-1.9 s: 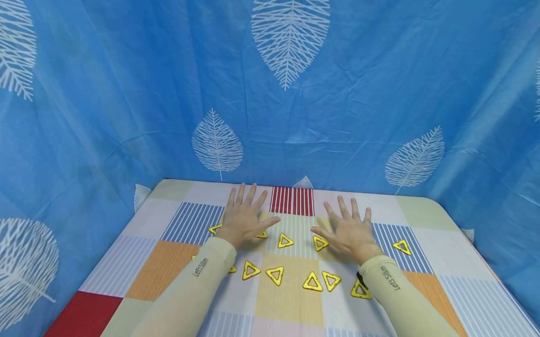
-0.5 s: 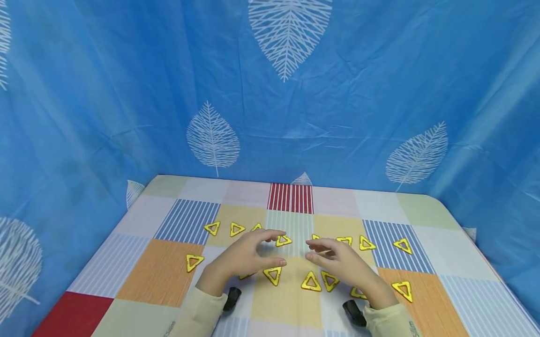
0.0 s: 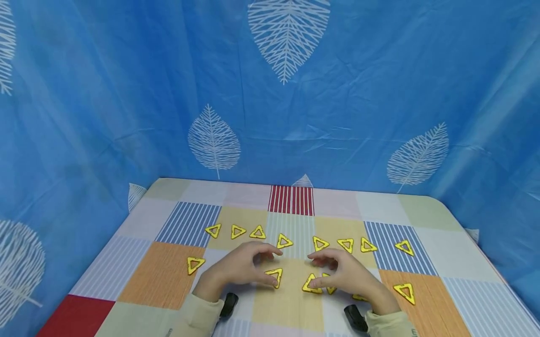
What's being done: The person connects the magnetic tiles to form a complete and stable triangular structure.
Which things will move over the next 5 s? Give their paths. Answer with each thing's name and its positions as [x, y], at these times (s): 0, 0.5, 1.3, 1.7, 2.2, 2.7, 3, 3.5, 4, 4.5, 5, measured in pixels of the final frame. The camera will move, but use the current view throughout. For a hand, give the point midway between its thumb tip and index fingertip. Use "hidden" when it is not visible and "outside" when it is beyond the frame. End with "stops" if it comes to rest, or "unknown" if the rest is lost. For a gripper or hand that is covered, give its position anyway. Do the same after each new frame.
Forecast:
yellow triangular magnetic tile: [275, 277] [275, 277] [285, 276] [287, 277] [287, 277] [288, 278] [287, 278] [289, 280] stops
yellow triangular magnetic tile: [312, 285] [312, 285] [312, 285] [312, 283] [312, 280] [310, 276] [310, 274] [306, 276] [300, 277] stops
left hand: [283, 271] [279, 277] [288, 279] [291, 279] [290, 279] [289, 279] [290, 280] stops
right hand: [310, 271] [312, 283] [317, 288] [316, 286] [315, 283] [315, 277] [314, 272] [307, 274] [301, 279] stops

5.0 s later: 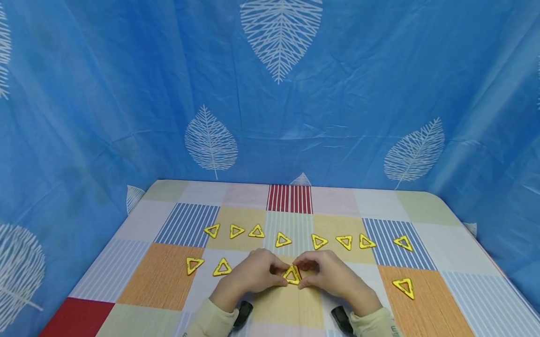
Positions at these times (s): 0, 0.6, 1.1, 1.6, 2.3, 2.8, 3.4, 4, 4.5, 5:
yellow triangular magnetic tile: hidden [247, 273] [250, 273] [251, 272] [251, 268] [253, 263] [260, 259] [278, 268] [288, 268] [289, 269]
left hand: [293, 279] [259, 262] [252, 276] [254, 274] [252, 271] [254, 264] [263, 258] [282, 266] [290, 269] [293, 270]

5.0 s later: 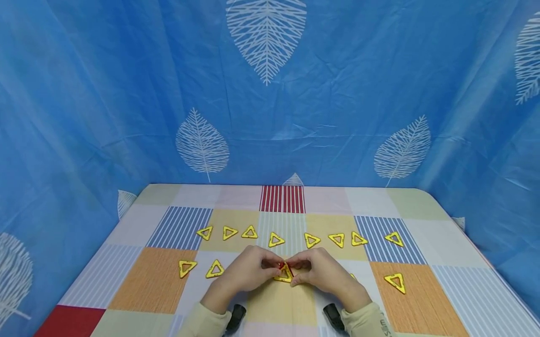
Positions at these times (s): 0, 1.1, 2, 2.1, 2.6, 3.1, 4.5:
left hand: [285, 269] [280, 272] [283, 274] [284, 274] [285, 273] [284, 272] [255, 262]

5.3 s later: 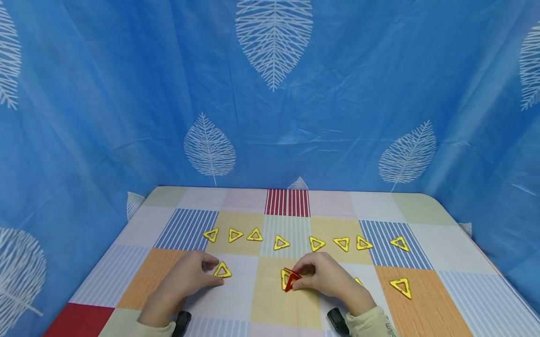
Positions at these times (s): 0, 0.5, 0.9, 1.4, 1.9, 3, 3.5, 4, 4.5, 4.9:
yellow triangular magnetic tile: [222, 271] [222, 271] [225, 271] [230, 267] [239, 268] [285, 278] [286, 275] [289, 269] stops
left hand: [223, 276] [223, 277] [224, 276] [232, 268] [244, 267] [288, 280] [293, 279] stops

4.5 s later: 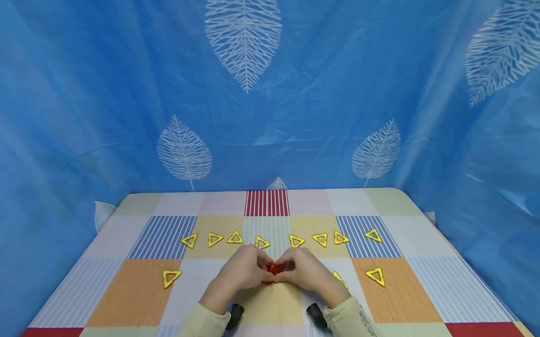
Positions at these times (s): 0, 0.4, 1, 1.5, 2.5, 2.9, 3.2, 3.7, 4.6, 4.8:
yellow triangular magnetic tile: [274, 267] [274, 266] [274, 266] [274, 265] [275, 262] [274, 262] [274, 261] [276, 258] stops
yellow triangular magnetic tile: [170, 277] [170, 277] [170, 277] [170, 277] [170, 277] [170, 277] [170, 278] [172, 276] [183, 277] [186, 277]
left hand: [277, 274] [277, 275] [277, 274] [275, 271] [193, 263] [171, 278] [169, 282] [173, 280] [181, 281] [184, 279]
right hand: [273, 275] [274, 275] [274, 274] [273, 276] [276, 273] [276, 270] [276, 270] [278, 267] stops

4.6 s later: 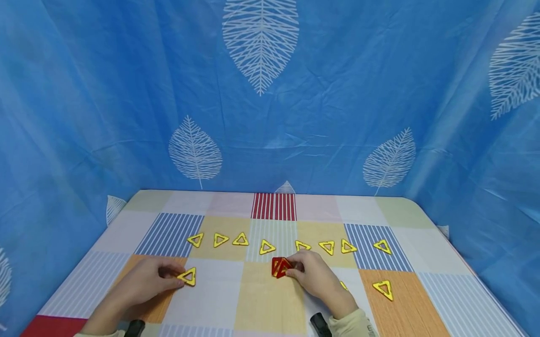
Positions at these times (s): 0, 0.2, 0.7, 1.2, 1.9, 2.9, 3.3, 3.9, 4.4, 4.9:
yellow triangular magnetic tile: [188, 276] [192, 276] [197, 275] [215, 278] [265, 296] [274, 297] stops
left hand: [186, 280] [190, 278] [197, 273] [215, 278] [262, 301] [278, 301] stops
right hand: [286, 270] [286, 270] [287, 269] [287, 270] [289, 267] [290, 264] [307, 280] [320, 288] [318, 287] [315, 285]

